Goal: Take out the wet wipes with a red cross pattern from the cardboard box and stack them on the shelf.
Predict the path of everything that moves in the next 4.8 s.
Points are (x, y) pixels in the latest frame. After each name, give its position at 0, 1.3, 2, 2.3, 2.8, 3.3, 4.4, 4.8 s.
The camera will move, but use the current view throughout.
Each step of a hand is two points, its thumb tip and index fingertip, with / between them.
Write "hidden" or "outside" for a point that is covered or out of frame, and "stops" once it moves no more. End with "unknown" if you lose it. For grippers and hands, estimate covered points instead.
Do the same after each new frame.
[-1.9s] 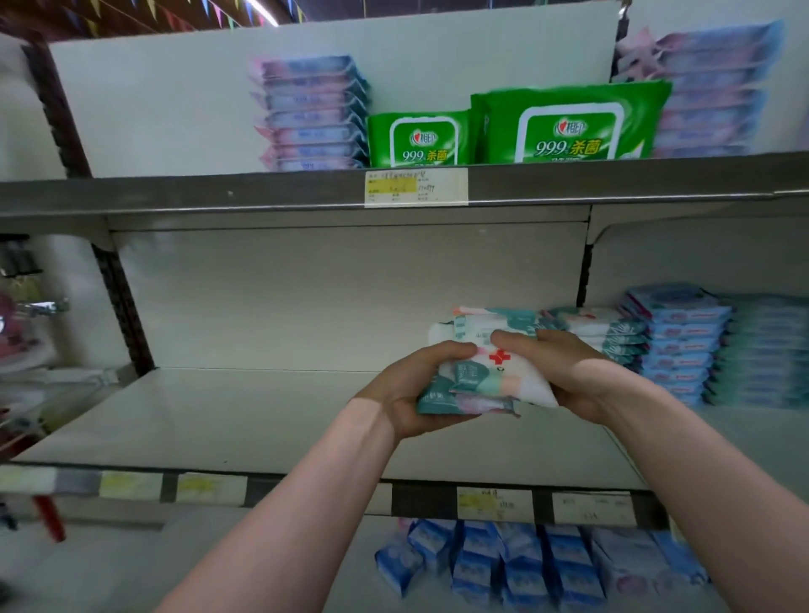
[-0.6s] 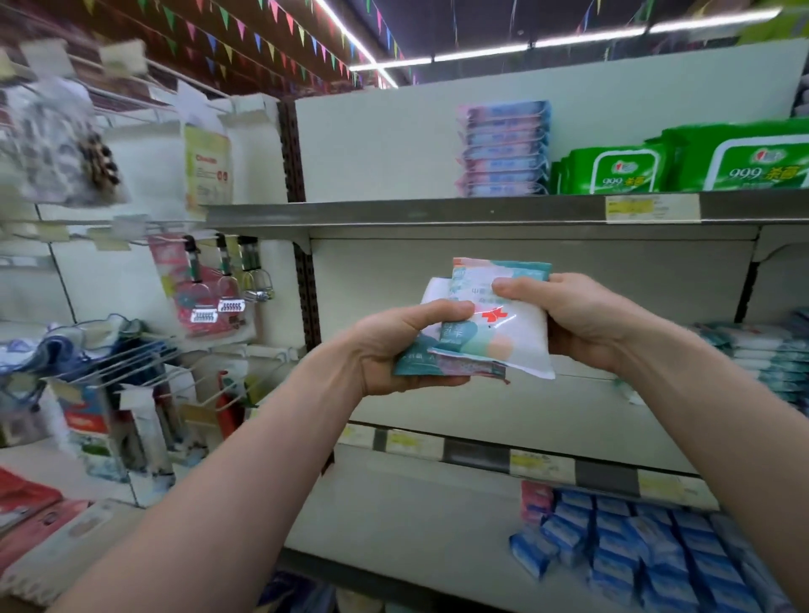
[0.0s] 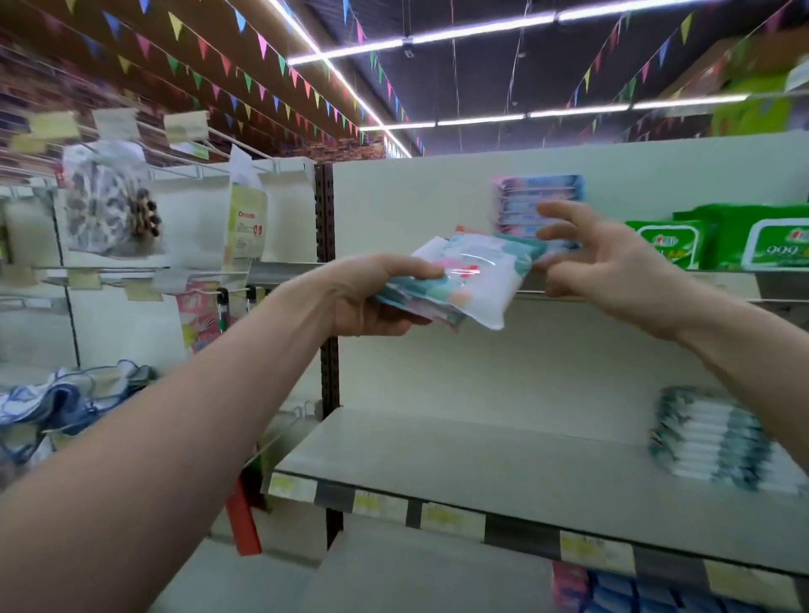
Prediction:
white and teal red-cross wipes pack: (478, 274) (441, 261) (456, 264) stops
white and teal red-cross wipes pack: (423, 288) (430, 222) (447, 243) (450, 241) (449, 241) (452, 232) (450, 232) (451, 212)
left hand: (444, 280)/(437, 293) (422, 212)/(436, 205) (438, 236)/(453, 237) (441, 230)/(456, 231) (434, 238)/(437, 239) (443, 222)/(454, 218) (444, 216)/(450, 219) (440, 206)/(441, 201)
right hand: (546, 264)/(529, 206) (460, 256)/(461, 257) (460, 254)/(465, 255) (464, 237)/(465, 234) (466, 229)/(471, 231) (462, 217)/(461, 225) (456, 195)/(456, 206) (463, 219)/(457, 207)

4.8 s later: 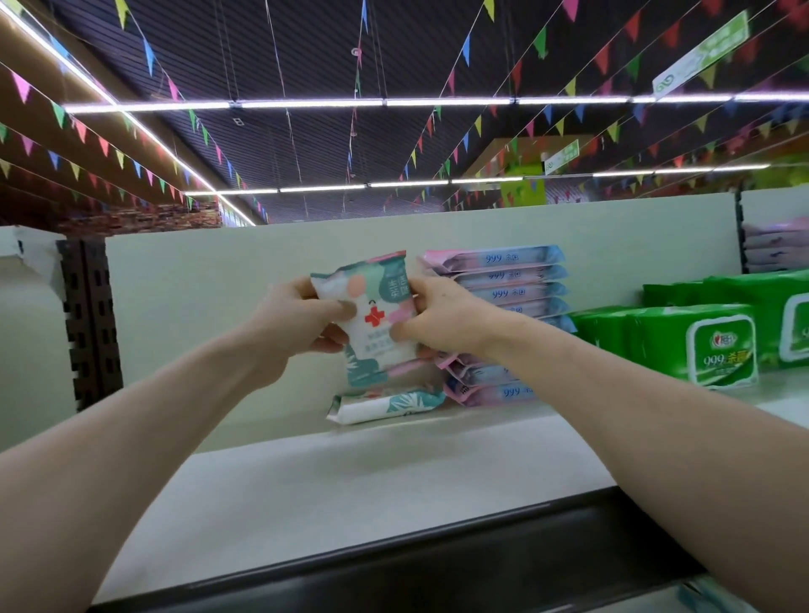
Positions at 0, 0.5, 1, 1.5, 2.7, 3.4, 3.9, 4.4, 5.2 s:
white and teal red-cross wipes pack: (373, 320) (380, 354) (380, 370) (371, 314) (361, 306) (384, 385) (382, 391) (384, 394) (406, 400)
left hand: (350, 312)/(350, 302) (351, 351)/(359, 350) (352, 364)/(360, 366) (347, 342)/(348, 341) (378, 312)/(374, 351) (350, 387)/(380, 376) (360, 420)/(366, 378) (366, 401)/(365, 377) (427, 374)/(425, 360)
right hand: (399, 331)/(381, 309) (394, 331)/(397, 341) (401, 350)/(400, 345) (385, 322)/(395, 289) (376, 323)/(376, 331) (403, 371)/(396, 374) (410, 404)/(405, 379) (410, 392)/(398, 387) (450, 405)/(453, 424)

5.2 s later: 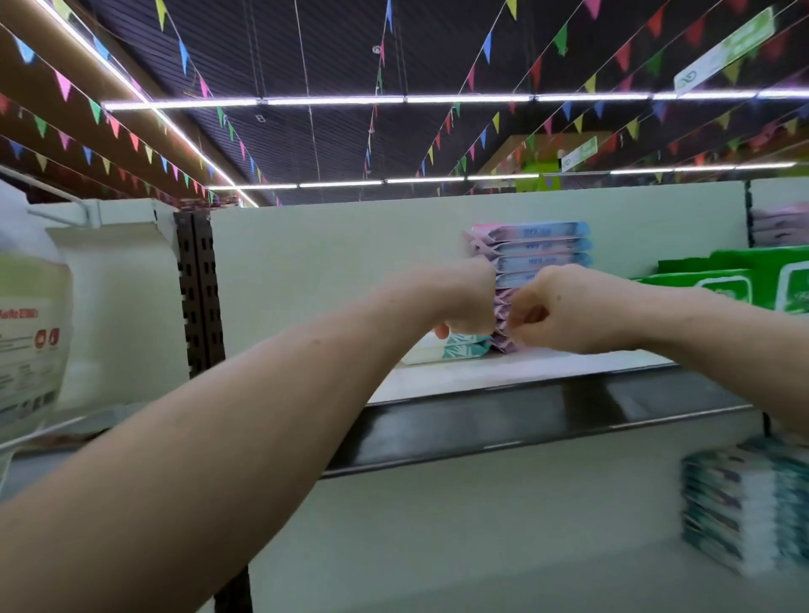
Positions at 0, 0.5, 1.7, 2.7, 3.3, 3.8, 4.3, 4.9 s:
left hand: (483, 312)/(478, 305) (512, 308)/(509, 310) unknown
right hand: (505, 329)/(507, 344) (569, 324)/(565, 338) unknown

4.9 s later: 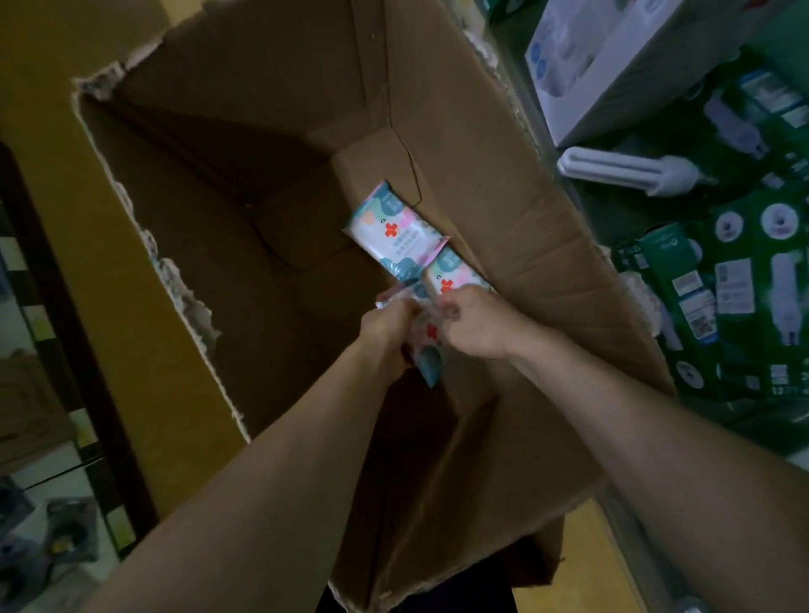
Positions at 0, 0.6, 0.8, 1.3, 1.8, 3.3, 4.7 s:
white and teal red-cross wipes pack: (394, 233) (394, 233) (387, 232) (397, 272) (418, 335) hidden hidden
white and teal red-cross wipes pack: (455, 279) (406, 320) (377, 320) (371, 316) (328, 373) hidden hidden
white and teal red-cross wipes pack: (425, 334) (432, 363) (422, 363) (394, 363) hidden hidden hidden
left hand: (428, 310)/(417, 306) (419, 307)/(412, 310) (379, 299)/(369, 310) (368, 293)/(348, 301) (309, 328)/(283, 323) unknown
right hand: (439, 322)/(433, 310) (442, 295)/(434, 304) (406, 246)/(433, 225) (419, 268)/(422, 253) (401, 310)/(431, 281) unknown

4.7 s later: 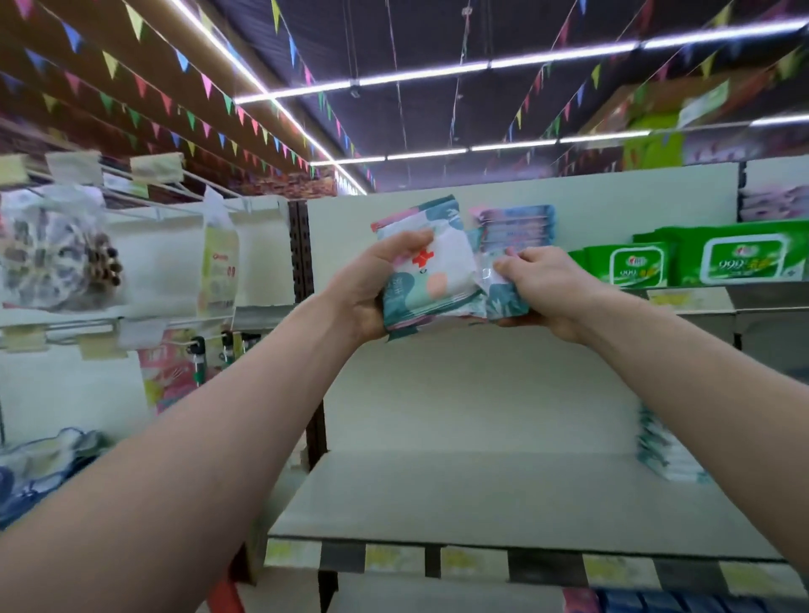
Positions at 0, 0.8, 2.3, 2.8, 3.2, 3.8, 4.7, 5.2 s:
white and teal red-cross wipes pack: (498, 286) (426, 252) (435, 264) stops
white and teal red-cross wipes pack: (426, 262) (398, 225) (415, 243) (411, 260) (426, 253) (436, 263) (434, 266) (442, 266)
white and teal red-cross wipes pack: (423, 320) (395, 253) (410, 273) (397, 266) (388, 261) (392, 283) (396, 264) (429, 234)
left hand: (438, 243)/(443, 248) (402, 214)/(399, 224) (425, 235)/(420, 239) (413, 239)/(419, 246) (381, 236)/(390, 233) (412, 268)/(407, 272) (396, 240)/(410, 240) (430, 223)/(433, 179)
right hand: (490, 262)/(486, 279) (434, 261)/(428, 241) (445, 244)/(426, 220) (430, 246)/(414, 234) (448, 233)/(451, 236) (466, 257)/(465, 261) (446, 259)/(439, 262) (436, 229)/(435, 217)

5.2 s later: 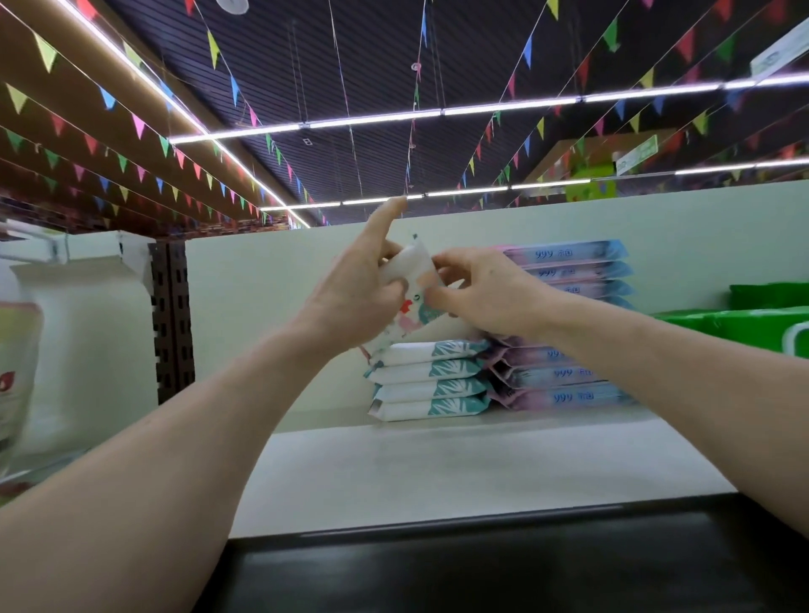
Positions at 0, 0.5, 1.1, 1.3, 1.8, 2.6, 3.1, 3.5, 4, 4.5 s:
white and teal red-cross wipes pack: (404, 298) (413, 294) (413, 306) (394, 282) (401, 291) (419, 334) stops
left hand: (406, 276)/(408, 192) (377, 289)/(366, 267) (374, 302)/(370, 293) (378, 290)/(374, 290) (375, 285)/(369, 294) (391, 312)/(386, 313) (389, 358)/(396, 332) (390, 344)/(408, 332) (421, 338)/(399, 324) (404, 340)/(417, 362)
right hand: (418, 288)/(413, 265) (438, 273)/(448, 277) (456, 290)/(462, 309) (404, 271)/(424, 253) (404, 309)/(383, 303) (455, 318)/(439, 321) (456, 351)/(435, 330) (451, 332)/(429, 313) (436, 354)/(421, 336) (447, 387)/(426, 403)

